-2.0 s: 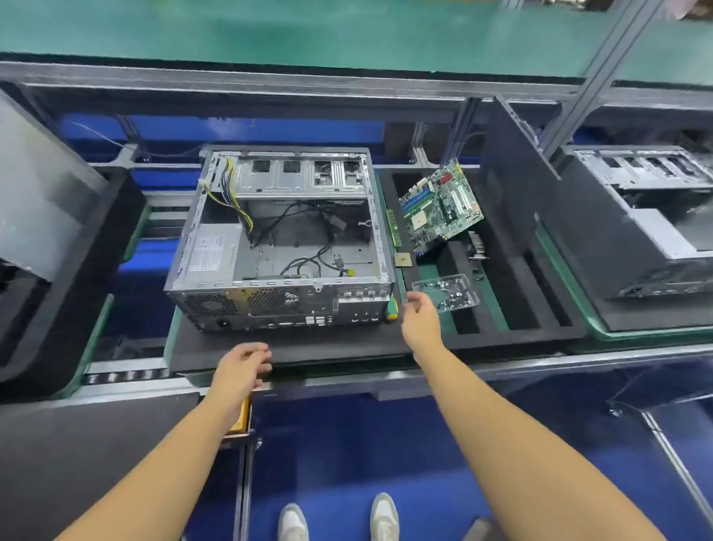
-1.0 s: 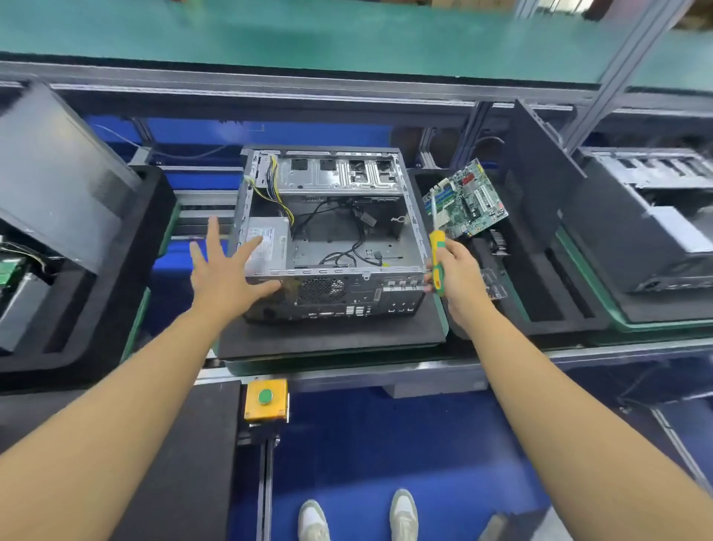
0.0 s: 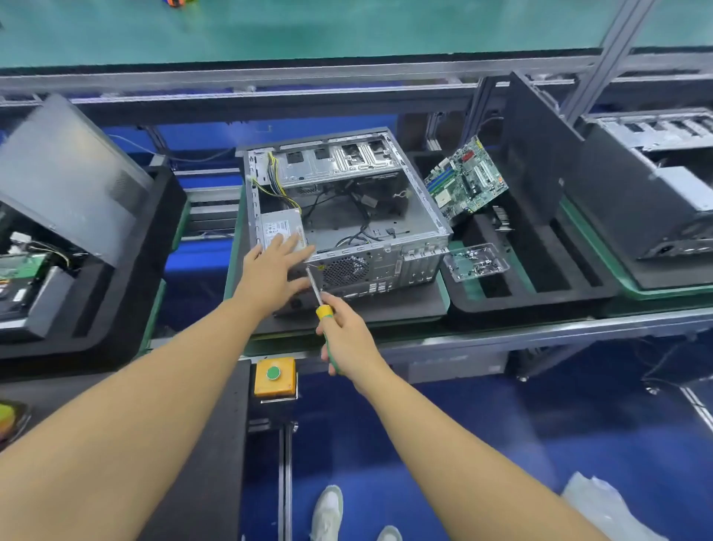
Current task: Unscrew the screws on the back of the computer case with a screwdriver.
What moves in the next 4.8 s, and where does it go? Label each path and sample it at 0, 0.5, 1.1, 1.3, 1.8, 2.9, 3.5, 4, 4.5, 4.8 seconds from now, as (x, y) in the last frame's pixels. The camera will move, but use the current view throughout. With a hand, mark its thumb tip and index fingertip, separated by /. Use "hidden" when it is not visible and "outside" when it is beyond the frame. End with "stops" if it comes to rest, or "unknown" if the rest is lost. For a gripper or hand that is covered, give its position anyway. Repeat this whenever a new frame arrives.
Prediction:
left hand: (309, 275)/(312, 244) (308, 267)/(312, 246) (305, 268)/(311, 247) (304, 268)/(310, 247) (302, 268)/(300, 234) (301, 267)/(300, 231) (301, 266)/(301, 231) (301, 266)/(300, 231) (299, 267)/(300, 232) (293, 266)/(300, 232)
right hand: (325, 314)/(318, 292) (325, 316)/(323, 291) (328, 318)/(321, 293) (322, 314)/(312, 301) (316, 314)/(299, 321) (318, 324)/(309, 337) (314, 332)/(312, 338) (308, 314)/(311, 325) (313, 338)/(326, 324) (316, 331)/(311, 335)

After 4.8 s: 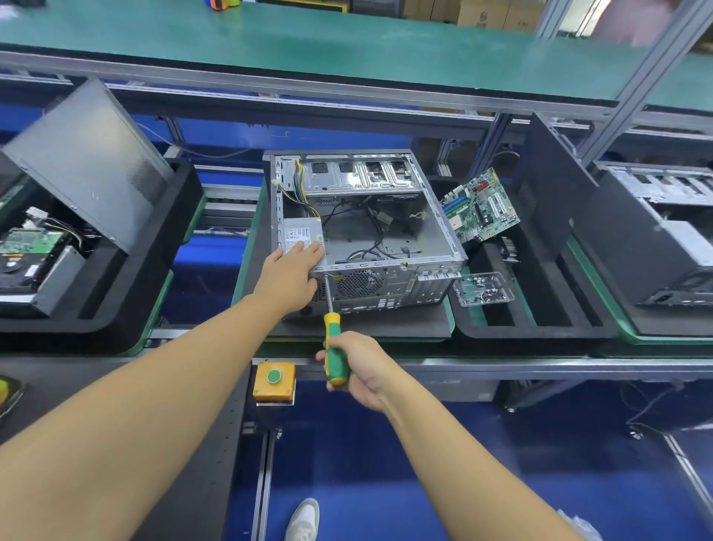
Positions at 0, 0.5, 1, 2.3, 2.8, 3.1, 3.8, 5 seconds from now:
yellow and green screwdriver: (333, 331) (333, 331) (334, 331) (333, 334) (334, 334) (339, 331) (340, 331) (443, 285)
left hand: (311, 273)/(321, 242) (311, 276)/(320, 242) (312, 278)/(320, 243) (327, 277)/(330, 281) (327, 278)/(327, 284) (323, 281)/(332, 286) (329, 279)/(330, 283) (442, 286)/(434, 305)
right hand: (329, 340)/(324, 344) (331, 334)/(326, 344) (325, 338)/(326, 339) (332, 329)/(325, 339) (332, 328)/(327, 337) (322, 336)/(336, 333) (326, 336)/(339, 334) (428, 297)/(436, 296)

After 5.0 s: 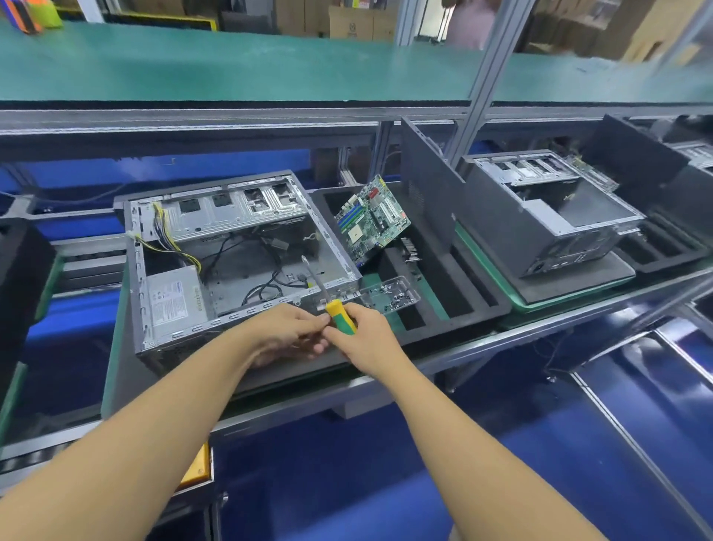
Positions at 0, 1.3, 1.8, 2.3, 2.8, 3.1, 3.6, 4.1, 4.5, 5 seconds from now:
yellow and green screwdriver: (338, 313) (432, 227) (308, 323) (203, 446) (186, 436) (188, 434) (196, 434) (192, 442) stops
left hand: (334, 317)/(331, 339) (317, 260)/(320, 260) (176, 365)/(183, 298) (171, 360)/(183, 296) stops
right hand: (325, 329)/(332, 328) (422, 236)/(421, 243) (297, 329)/(301, 330) (200, 445)/(194, 454) (185, 437)/(176, 436) (188, 435)/(181, 433) (191, 436)/(188, 438) (188, 439)/(169, 453) (184, 433)/(190, 442) (171, 451)/(187, 445)

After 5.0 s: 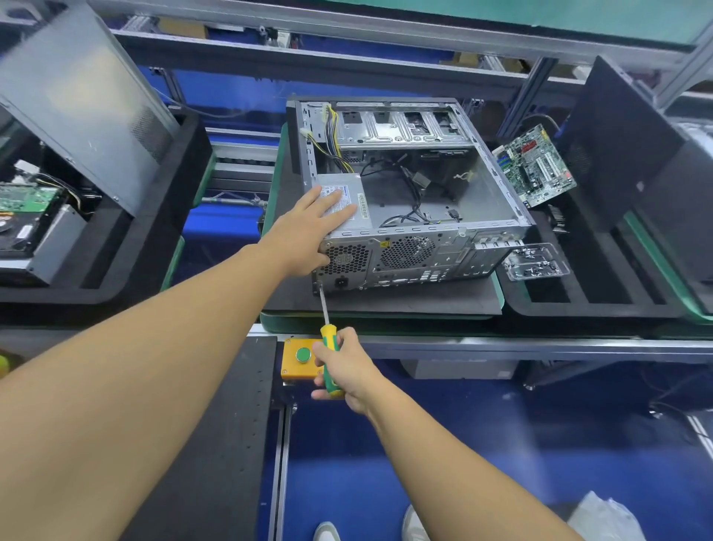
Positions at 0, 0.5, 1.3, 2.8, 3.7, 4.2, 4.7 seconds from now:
left hand: (326, 256)/(350, 199) (325, 257)/(348, 199) (325, 258)/(349, 199) (326, 258)/(348, 200) (325, 258)/(348, 200) (294, 264)/(288, 243) (322, 295)/(319, 295)
right hand: (314, 343)/(325, 343) (324, 337)/(327, 344) (325, 345)/(324, 349) (321, 344)/(331, 347) (336, 346)/(320, 354) stops

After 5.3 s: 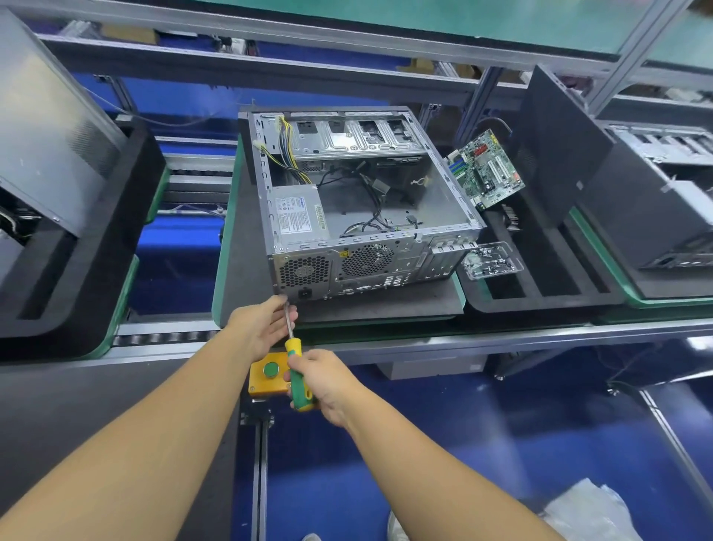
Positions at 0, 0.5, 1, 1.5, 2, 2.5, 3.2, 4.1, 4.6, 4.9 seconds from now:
yellow and green screwdriver: (295, 355) (372, 328) (585, 256) (590, 231) (482, 240) (367, 318) (314, 320) (308, 320) (299, 324) (307, 317)
left hand: (288, 298)/(290, 304) (290, 305)/(299, 314) (502, 270)/(514, 272) (528, 194)/(530, 197) (346, 221)/(346, 201) (289, 274)/(310, 210) (286, 266)/(309, 211) (282, 266)/(307, 212) stops
right hand: (290, 355)/(288, 362) (364, 340)/(370, 339) (567, 260)/(573, 266) (575, 235)/(581, 241) (478, 236)/(475, 242) (360, 318)/(359, 327) (315, 323)/(297, 313) (310, 320)/(295, 313) (295, 321)/(278, 327) (299, 320)/(305, 327)

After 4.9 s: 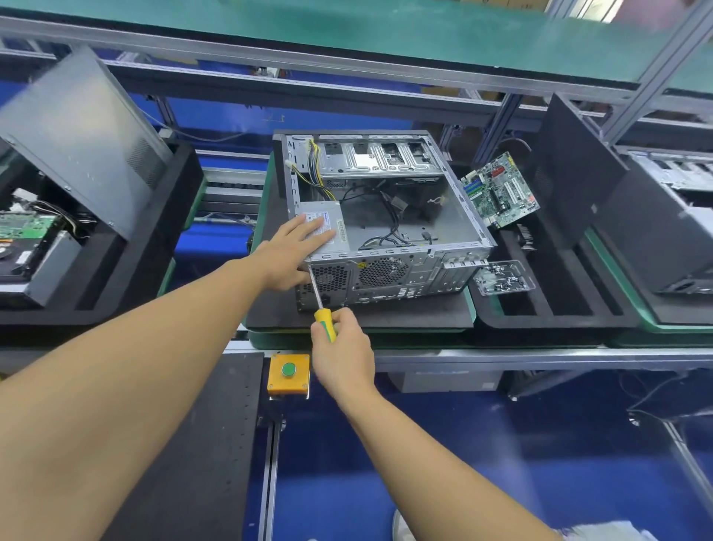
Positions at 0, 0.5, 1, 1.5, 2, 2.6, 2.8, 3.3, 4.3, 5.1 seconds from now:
left hand: (302, 273)/(328, 227) (305, 274)/(329, 227) (304, 275)/(329, 227) (305, 274)/(329, 227) (306, 273)/(328, 227) (306, 273)/(329, 227) (306, 273)/(328, 227) (305, 273)/(328, 227) (305, 274)/(329, 228) (303, 284)/(305, 213)
right hand: (318, 323)/(323, 330) (322, 318)/(316, 334) (331, 324)/(309, 339) (314, 318)/(315, 334) (309, 335)/(314, 339) (315, 332)/(329, 335) (337, 318)/(317, 338) (323, 320)/(326, 330) (319, 328)/(324, 332) (329, 332)/(307, 340)

